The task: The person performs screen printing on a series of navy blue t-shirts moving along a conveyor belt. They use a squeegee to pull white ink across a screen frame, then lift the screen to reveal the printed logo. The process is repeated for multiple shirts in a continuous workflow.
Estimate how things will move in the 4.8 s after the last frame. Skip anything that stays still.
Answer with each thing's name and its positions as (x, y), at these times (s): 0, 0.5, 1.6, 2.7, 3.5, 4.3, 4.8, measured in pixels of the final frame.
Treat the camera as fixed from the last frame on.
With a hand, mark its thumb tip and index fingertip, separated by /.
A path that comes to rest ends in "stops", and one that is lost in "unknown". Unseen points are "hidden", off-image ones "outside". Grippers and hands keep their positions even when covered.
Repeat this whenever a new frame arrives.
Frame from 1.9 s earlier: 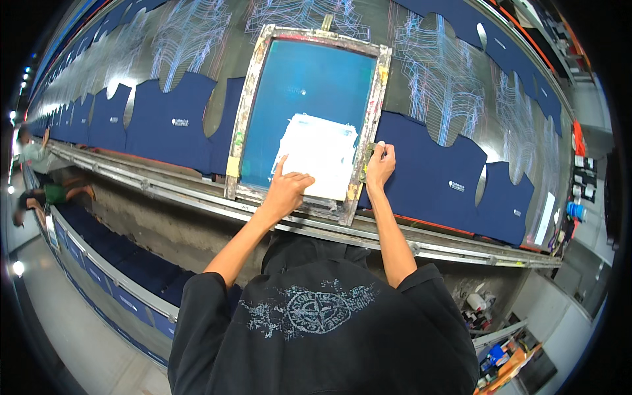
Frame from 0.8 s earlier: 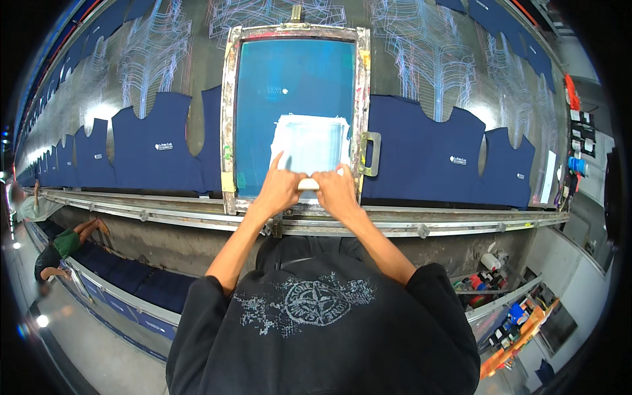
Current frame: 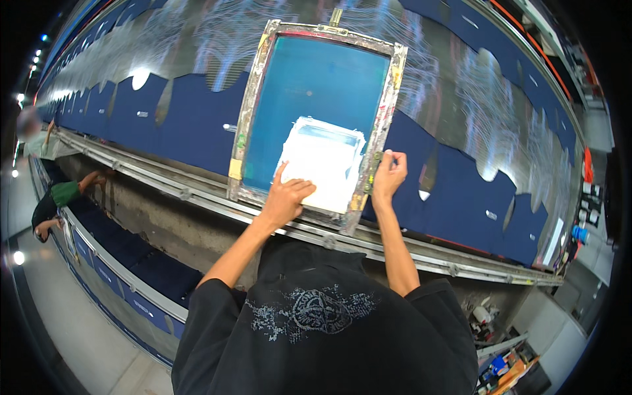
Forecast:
screen printing frame with blue mesh: (318, 120) (242, 111) (230, 105) (153, 96) (155, 84) (152, 85) (145, 93)
wooden-handled squeegee: (318, 201) (234, 168) (225, 168) (140, 145) (125, 144) (126, 145) (137, 140)
left hand: (297, 201)/(314, 187) (219, 171)/(229, 162) (217, 167)/(229, 161) (132, 150)/(137, 140) (121, 144)/(127, 137) (122, 145)/(126, 137) (134, 142)/(139, 140)
right hand: (389, 151)/(387, 158) (297, 127)/(299, 134) (231, 169)/(232, 160) (175, 104)/(177, 111) (156, 110)/(161, 108) (157, 118)/(163, 112) (143, 141)/(140, 136)

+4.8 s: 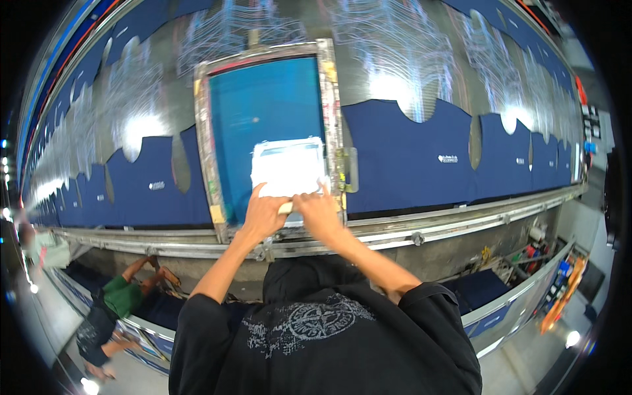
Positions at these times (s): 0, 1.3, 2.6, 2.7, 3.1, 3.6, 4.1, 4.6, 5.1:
screen printing frame with blue mesh: (271, 136) (271, 143) (149, 170) (149, 170) (149, 170) (149, 170) (137, 169) (108, 181) (104, 183)
wooden-handled squeegee: (290, 206) (291, 159) (148, 170) (151, 166) (159, 194) (160, 195) (148, 229) (108, 226) (103, 188)
left hand: (283, 212)/(290, 205) (277, 168)/(285, 157) (152, 176)/(152, 172) (153, 174)/(153, 170) (155, 198)/(157, 195) (155, 203)/(158, 199) (143, 234)/(141, 222) (105, 225)/(106, 222) (106, 196)/(107, 190)
right hand: (307, 205)/(297, 200) (351, 143)/(350, 154) (145, 170)/(145, 155) (151, 171)/(150, 157) (162, 192)/(160, 190) (163, 198)/(170, 181) (160, 170)/(165, 178) (116, 182)/(121, 186) (101, 195)/(101, 191)

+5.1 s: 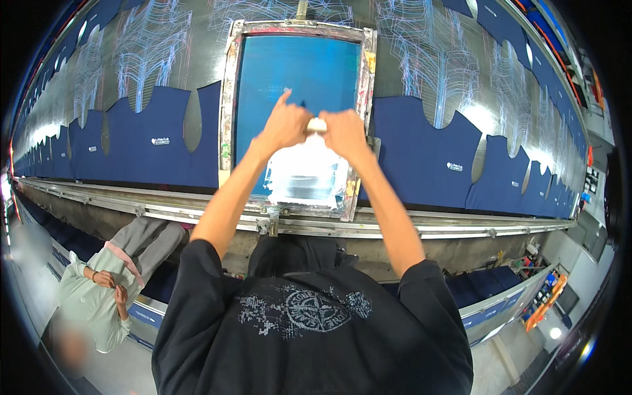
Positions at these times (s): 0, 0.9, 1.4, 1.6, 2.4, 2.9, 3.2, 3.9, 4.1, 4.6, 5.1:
screen printing frame with blue mesh: (297, 115) (297, 115) (228, 108) (185, 112) (159, 118) (159, 118) (159, 118) (104, 127) (101, 130) (95, 132) (95, 132)
wooden-handled squeegee: (316, 125) (320, 129) (244, 188) (191, 183) (166, 159) (167, 171) (170, 130) (104, 177) (101, 174) (96, 134) (98, 142)
left hand: (307, 139)/(307, 130) (302, 144)/(309, 134) (227, 193)/(236, 178) (180, 189)/(185, 175) (161, 165)/(169, 154) (160, 175)/(168, 163) (156, 145)/(164, 133) (100, 181)/(101, 170) (97, 180)/(99, 169) (95, 141)/(97, 135) (96, 151)/(100, 143)
right hand: (321, 136)/(321, 129) (371, 137)/(375, 138) (300, 124)/(301, 134) (239, 121)/(242, 130) (172, 162)/(170, 158) (174, 171)/(170, 166) (194, 128)/(209, 127) (121, 130)/(125, 136) (112, 132)/(117, 138) (97, 140)/(95, 135) (100, 147)/(97, 145)

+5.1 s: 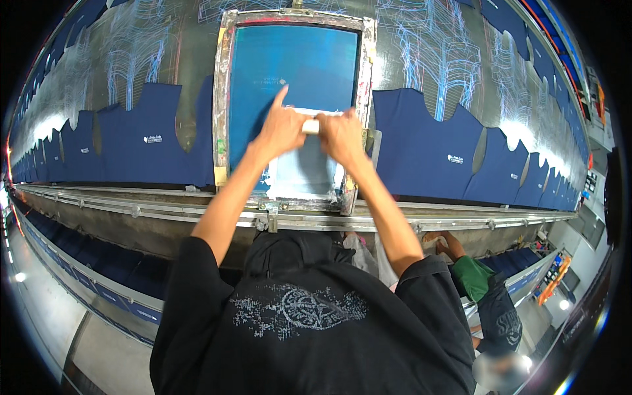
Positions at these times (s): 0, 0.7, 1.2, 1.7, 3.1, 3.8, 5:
screen printing frame with blue mesh: (294, 107) (294, 107) (287, 109) (157, 111) (145, 117) (105, 124) (84, 132)
wooden-handled squeegee: (311, 126) (306, 178) (303, 201) (162, 181) (156, 160) (109, 179) (86, 136)
left hand: (300, 142)/(311, 130) (295, 176)/(307, 168) (279, 201)/(290, 184) (156, 187)/(160, 172) (146, 163)/(154, 157) (104, 183)/(106, 173) (86, 145)/(87, 143)
right hand: (327, 138)/(322, 133) (324, 178)/(326, 158) (375, 123)/(372, 134) (207, 114)/(210, 124) (159, 159)/(164, 145) (128, 128)/(130, 138) (88, 141)/(87, 141)

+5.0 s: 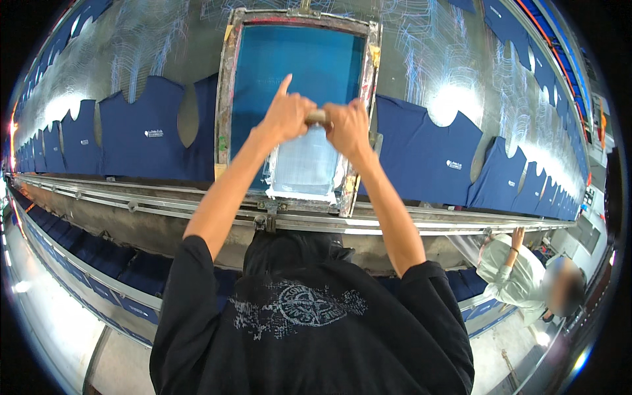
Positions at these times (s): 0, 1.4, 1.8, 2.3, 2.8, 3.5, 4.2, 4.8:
screen printing frame with blue mesh: (298, 107) (161, 108) (150, 109) (150, 109) (150, 109) (97, 120) (77, 126) (77, 126)
wooden-handled squeegee: (316, 117) (165, 175) (158, 109) (159, 112) (165, 118) (100, 170) (90, 123) (90, 153)
left hand: (301, 130)/(308, 128) (156, 178)/(161, 167) (159, 118)/(160, 115) (155, 127)/(159, 123) (154, 132)/(160, 127) (96, 171)/(97, 161) (90, 130)/(92, 128) (88, 156)/(91, 150)
right hand: (328, 127)/(326, 127) (211, 110)/(213, 120) (155, 109)/(159, 103) (162, 121)/(161, 120) (187, 114)/(205, 112) (121, 119)/(125, 124) (88, 129)/(89, 124) (91, 155)/(89, 152)

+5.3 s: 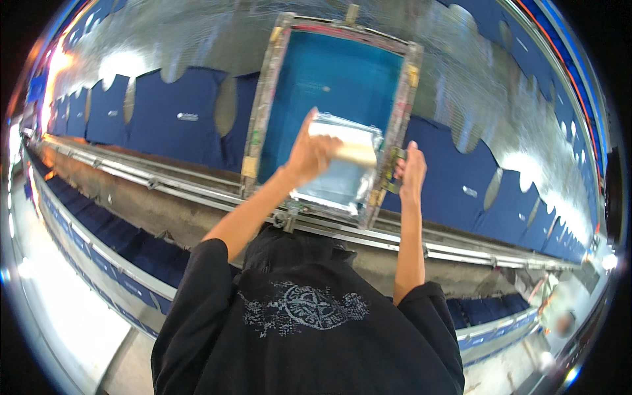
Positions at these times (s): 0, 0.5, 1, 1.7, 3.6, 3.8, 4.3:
screen printing frame with blue mesh: (332, 115) (227, 93) (123, 94) stops
wooden-handled squeegee: (347, 151) (221, 163) (198, 141) (197, 92) (123, 107) (114, 138) (114, 141)
left hand: (329, 154)/(339, 147) (209, 164)/(218, 154) (187, 139)/(194, 134) (188, 105)/(192, 103) (120, 110)/(123, 108) (112, 135)/(115, 134) (113, 138)/(116, 136)
right hand: (413, 144)/(407, 155) (285, 111)/(282, 123) (226, 96)/(238, 93) (201, 101)/(200, 99) (124, 106)/(126, 103) (118, 135)/(116, 133) (115, 138)/(116, 134)

